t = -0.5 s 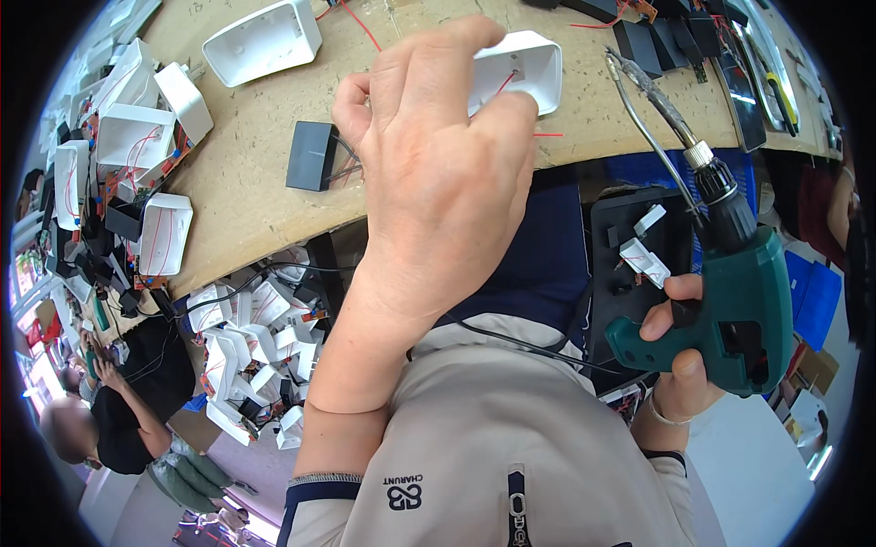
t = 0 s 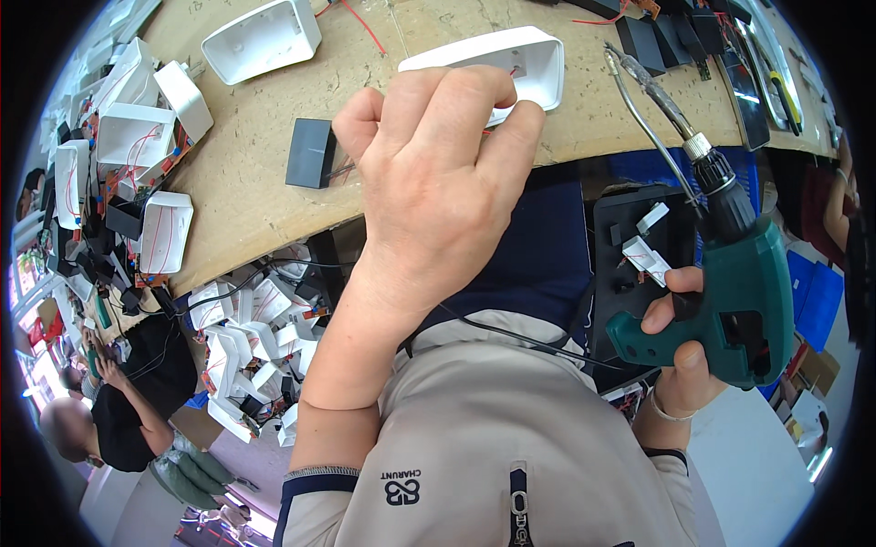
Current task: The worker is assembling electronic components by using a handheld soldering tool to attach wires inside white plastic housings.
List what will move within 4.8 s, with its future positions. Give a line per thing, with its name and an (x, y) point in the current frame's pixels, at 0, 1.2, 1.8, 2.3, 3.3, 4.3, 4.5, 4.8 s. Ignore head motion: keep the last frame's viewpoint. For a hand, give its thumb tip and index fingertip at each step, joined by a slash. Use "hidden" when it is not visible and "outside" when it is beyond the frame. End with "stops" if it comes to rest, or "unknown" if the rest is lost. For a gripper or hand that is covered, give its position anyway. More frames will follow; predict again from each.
green soldering gun: (735, 287) (702, 283) (695, 256) (691, 240) (692, 233) (699, 236) stops
left hand: (500, 138)/(528, 117) (487, 79)/(486, 74) (496, 83)/(489, 78) stops
right hand: (686, 350)/(714, 254) (659, 348)/(670, 264) (652, 321)/(657, 245) (646, 306)/(659, 227) (631, 302)/(652, 239) (645, 307)/(670, 221) (651, 310)/(678, 224) (655, 306)/(670, 233)

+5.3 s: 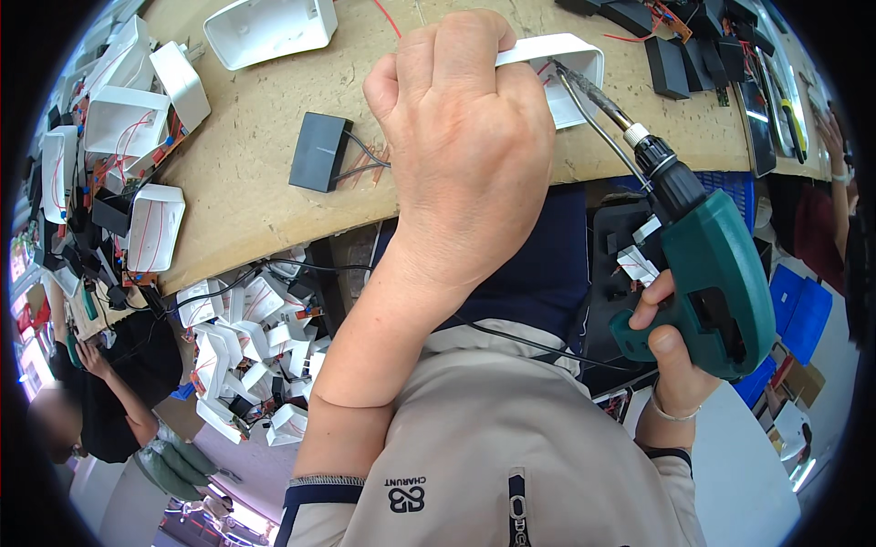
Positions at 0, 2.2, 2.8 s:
green soldering gun: (712, 261) (712, 282) (731, 305)
left hand: (547, 90)/(546, 81) (561, 64)/(556, 63) (549, 60)/(544, 59)
right hand: (657, 329)/(677, 255) (658, 350)/(686, 256) (679, 372)/(704, 277)

